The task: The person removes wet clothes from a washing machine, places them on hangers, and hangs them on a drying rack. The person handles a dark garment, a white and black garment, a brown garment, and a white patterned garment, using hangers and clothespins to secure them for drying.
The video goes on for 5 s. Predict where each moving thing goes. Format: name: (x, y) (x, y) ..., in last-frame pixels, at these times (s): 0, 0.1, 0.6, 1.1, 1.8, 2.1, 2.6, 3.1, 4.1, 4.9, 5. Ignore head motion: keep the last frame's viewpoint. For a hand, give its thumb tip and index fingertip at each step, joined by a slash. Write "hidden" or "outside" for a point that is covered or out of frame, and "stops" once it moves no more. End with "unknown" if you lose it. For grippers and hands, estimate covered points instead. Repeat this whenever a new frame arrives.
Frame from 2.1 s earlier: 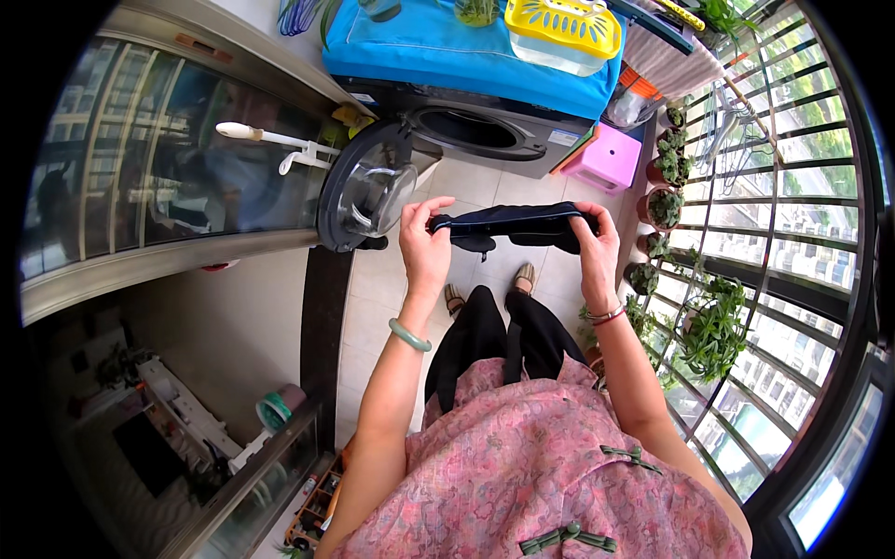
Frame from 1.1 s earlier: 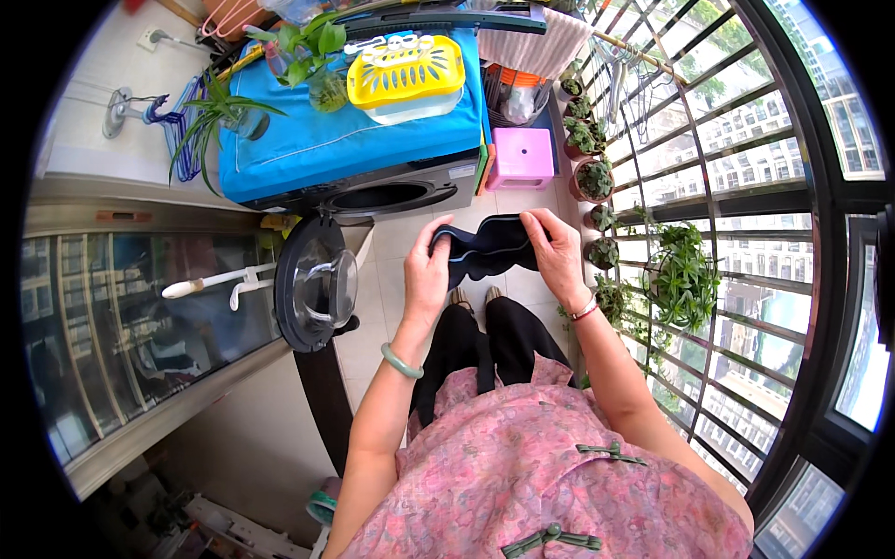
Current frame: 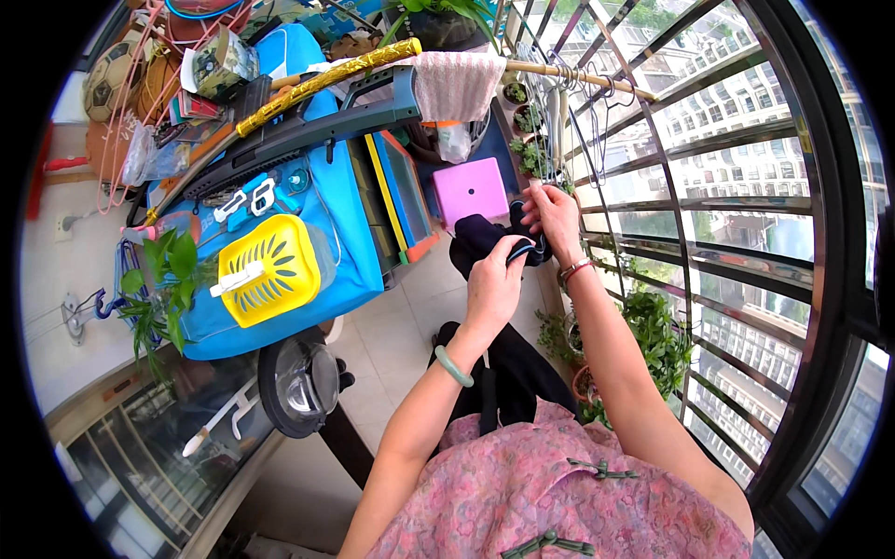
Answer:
navy T-shirt with light blue trim: (487, 238) (497, 222) (526, 200) (504, 190) (491, 199) (483, 244) (422, 383) (365, 430) (425, 546) outside (377, 547)
light blue wire hanger: hidden hidden hidden (526, 112) (536, 125) (527, 201) (500, 349) (456, 489) (401, 529) outside outside
left hand: (522, 253)/(523, 244) (526, 241)/(528, 234) (535, 201)/(535, 193) (527, 200)/(529, 194) (492, 219)/(492, 199) (475, 254)/(476, 237) (399, 363)/(398, 348) (328, 404)/(317, 388) (423, 542)/(426, 544) outside outside
right hand: (534, 186)/(525, 194) (539, 171)/(530, 175) (542, 122)/(542, 114) (528, 116)/(535, 122) (537, 125)/(544, 135) (533, 197)/(539, 202) (507, 367)/(511, 355) (467, 494)/(462, 489) (424, 523)/(439, 515) (398, 518)/(406, 500) (378, 505)/(381, 490)

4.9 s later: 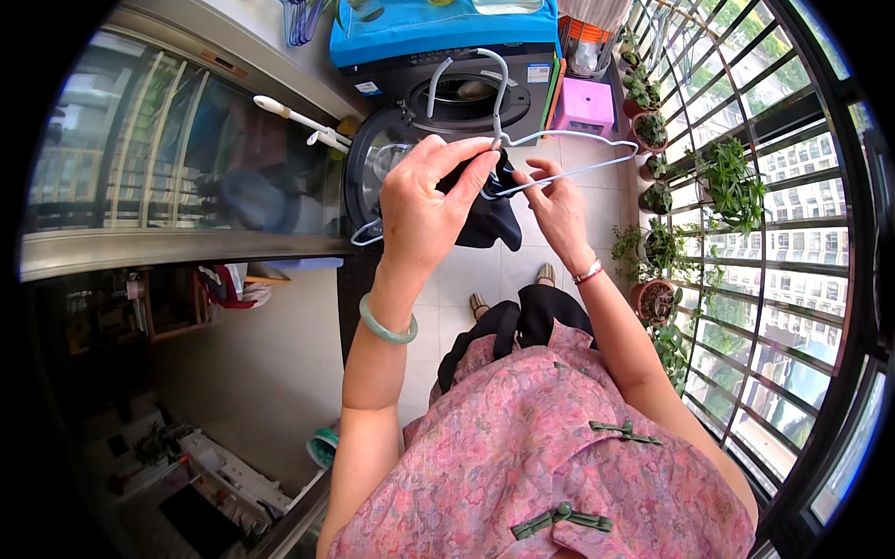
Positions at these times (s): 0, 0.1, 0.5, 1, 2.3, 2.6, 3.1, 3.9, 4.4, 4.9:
navy T-shirt with light blue trim: (485, 210) (440, 233) (363, 279) (292, 312) (227, 405) (201, 412) (177, 422) (154, 390) (135, 359) (120, 337)
light blue wire hanger: (503, 161) (456, 180) (337, 254) (301, 255) (229, 311) (203, 330) (163, 368) (146, 345) (134, 324) (130, 310)
left hand: (488, 158)/(484, 139) (445, 180)/(442, 161) (329, 255)/(325, 244) (291, 258)/(290, 250) (227, 344)/(220, 339) (195, 369)/(198, 355) (169, 393)/(167, 389) (161, 378)/(159, 375) (139, 345)/(136, 340) (131, 313)/(129, 310)
right hand: (513, 180)/(530, 168) (476, 192)/(490, 174) (490, 194)/(481, 183) (422, 198)/(421, 174) (259, 289)/(265, 265) (224, 311)/(233, 293) (194, 338)/(188, 329) (155, 323)/(154, 319) (145, 308)/(147, 304) (141, 312)/(142, 308)

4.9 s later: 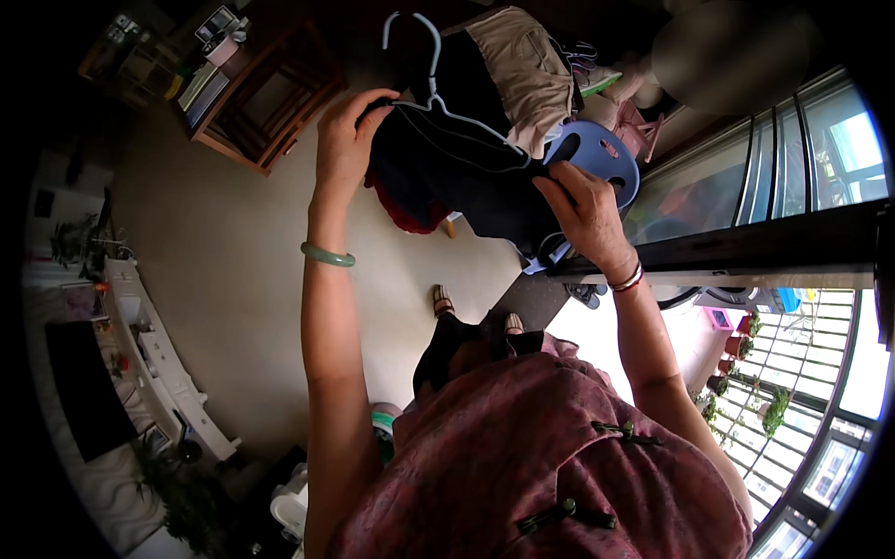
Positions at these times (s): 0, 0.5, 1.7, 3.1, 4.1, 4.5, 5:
navy T-shirt with light blue trim: (461, 168) (359, 74) (507, 46) (596, 141) hidden hidden hidden
light blue wire hanger: (436, 109) (395, 21) (569, 58) hidden hidden hidden hidden
left hand: (389, 105)/(390, 91) (335, 102)/(344, 88) (547, 89)/(539, 83) (673, 334)/(681, 345) (733, 389)/(735, 394) (741, 360)/(744, 363) (726, 336)/(727, 331)
right hand: (541, 185)/(551, 182) (443, 93)/(457, 105) (587, 97)/(587, 106) (664, 421)/(674, 389) (729, 429)/(733, 413) (748, 390)/(746, 377) (741, 340)/(733, 334)

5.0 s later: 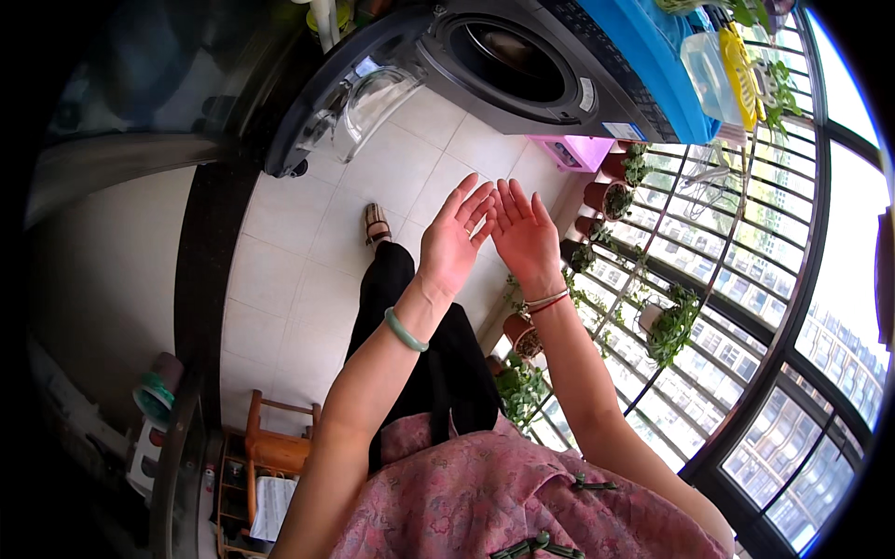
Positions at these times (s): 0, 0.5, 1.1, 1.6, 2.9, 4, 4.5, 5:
dark polo shirt with white collar: hidden hidden hidden (502, 62) (496, 66) (516, 98) (502, 126) (452, 152)
left hand: (453, 188)/(472, 174) (456, 80)/(473, 71) (462, 77)/(470, 66) (454, 77)/(464, 72) (509, 74)/(481, 61) (485, 70)/(487, 65) (494, 138)/(469, 117) (345, 121)/(365, 116)
right hand: (536, 193)/(510, 180) (538, 84)/(524, 76) (523, 13)/(522, 6) (517, 61)/(511, 53) (516, 26)/(518, 18) (566, 113)/(549, 102) (555, 118)/(535, 110) (586, 166)/(580, 158)

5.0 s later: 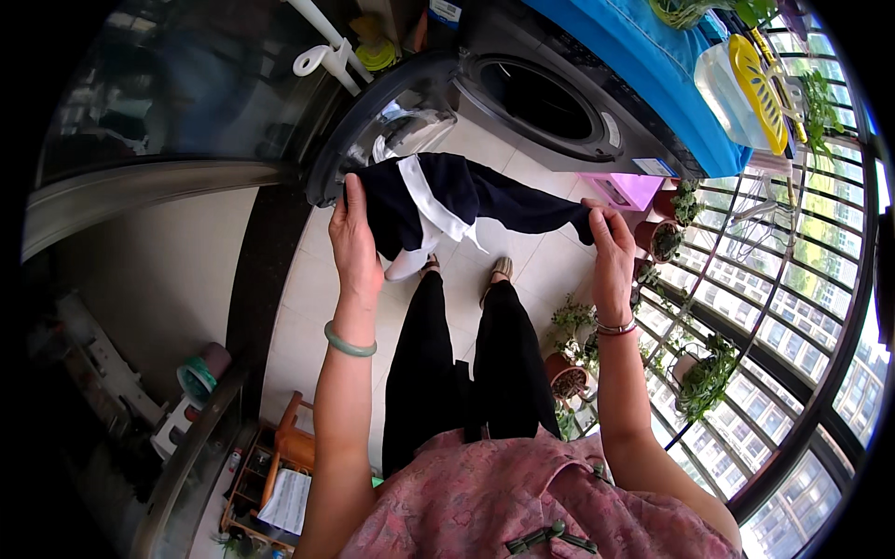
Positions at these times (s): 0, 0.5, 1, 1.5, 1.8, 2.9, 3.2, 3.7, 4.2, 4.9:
dark polo shirt with white collar: (447, 203) (527, 306) (599, 420) (657, 383) (596, 335) (658, 395) (650, 363) (702, 339) (728, 266) (738, 248)
left hand: (349, 178)/(375, 169) (433, 266)/(460, 240) (596, 387)/(673, 357) (668, 328)/(700, 310) (549, 337)/(571, 333) (672, 345)/(710, 322) (657, 282)/(698, 274) (715, 345)/(722, 307) (737, 254)/(734, 247) (743, 237)/(749, 212)
right hand: (590, 213)/(587, 204) (601, 316)/(592, 295) (612, 395)/(608, 374) (718, 378)/(724, 359) (603, 372)/(617, 367) (700, 409)/(701, 419) (683, 385)/(675, 401) (728, 339)/(727, 329) (752, 256)/(740, 256) (743, 216)/(746, 218)

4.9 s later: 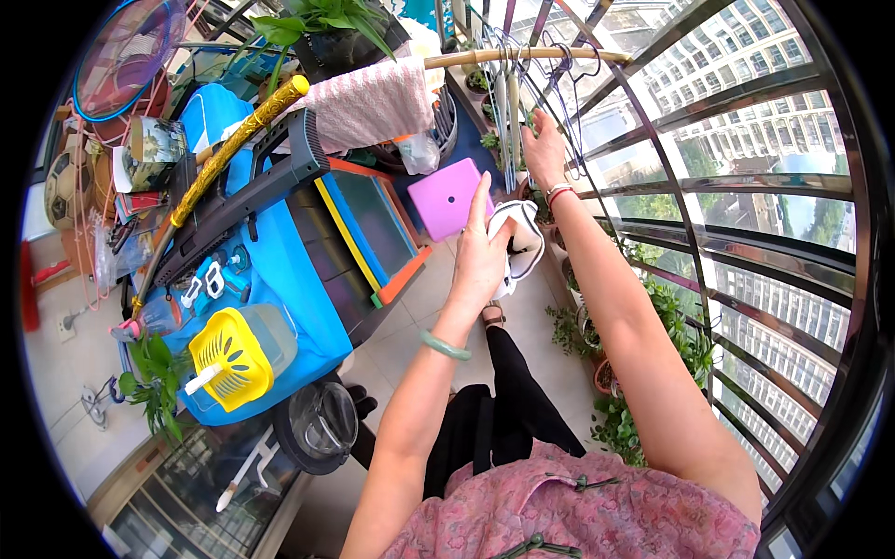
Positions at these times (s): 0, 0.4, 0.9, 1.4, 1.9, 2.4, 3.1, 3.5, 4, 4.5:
dark polo shirt with white collar: (517, 246) (521, 233) (519, 249) (505, 313) (440, 458) (377, 520) outside outside outside outside
light blue wire hanger with gray hook: hidden (541, 107) (553, 130) (559, 241) (493, 457) outside outside outside outside outside
left hand: (508, 222)/(482, 177) (518, 215)/(490, 170) (516, 230)/(512, 206) (496, 305)/(496, 280) (416, 444)/(417, 433) (349, 522)/(334, 501) outside outside outside outside
right hand: (525, 126)/(536, 112) (533, 117)/(532, 110) (551, 153)/(548, 139) (561, 279)/(560, 260) (519, 472)/(519, 452) outside outside outside (476, 550)/(469, 517) (496, 536)/(480, 527)

